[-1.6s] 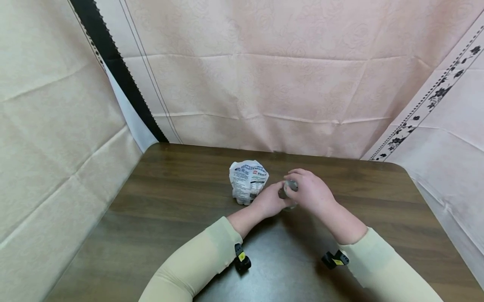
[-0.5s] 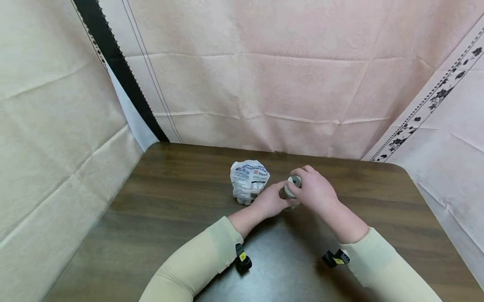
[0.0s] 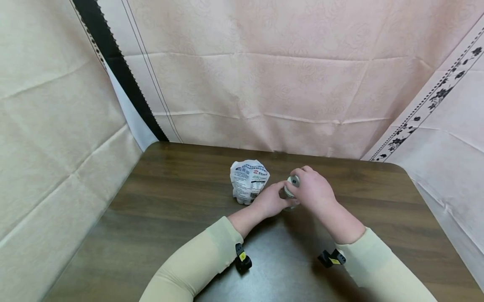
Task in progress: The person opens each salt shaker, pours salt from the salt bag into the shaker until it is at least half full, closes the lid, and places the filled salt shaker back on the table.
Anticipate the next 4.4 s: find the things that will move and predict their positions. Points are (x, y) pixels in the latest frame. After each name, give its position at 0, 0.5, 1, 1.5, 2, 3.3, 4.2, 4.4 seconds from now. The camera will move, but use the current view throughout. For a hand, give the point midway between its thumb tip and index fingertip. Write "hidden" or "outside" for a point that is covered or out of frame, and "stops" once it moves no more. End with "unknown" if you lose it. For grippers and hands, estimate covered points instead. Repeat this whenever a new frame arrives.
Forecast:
pale green shaker lid: (293, 183) (292, 183) (293, 180) (307, 179) (310, 189) (310, 199) stops
left hand: (295, 193) (295, 191) (295, 192) (294, 191) (293, 191) (292, 190) (280, 202) (273, 205)
right hand: (287, 181) (285, 183) (287, 179) (301, 176) (305, 188) (303, 197) stops

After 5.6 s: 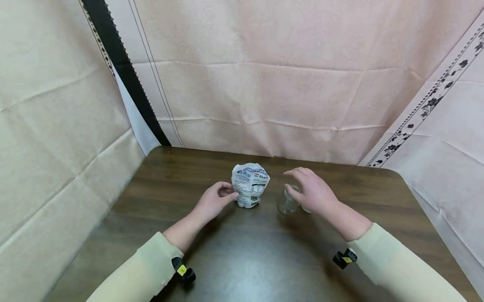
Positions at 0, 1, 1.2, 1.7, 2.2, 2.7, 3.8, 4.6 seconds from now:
white printed salt bag: (250, 185) (249, 184) (249, 184) (248, 185) (250, 185) (254, 183) (266, 180) (270, 182)
left hand: (234, 191) (246, 191) (247, 192) (247, 193) (249, 195) (253, 194) stops
right hand: (283, 181) (252, 168) (249, 169) (246, 169) (247, 168) (252, 165) (272, 164) (285, 169)

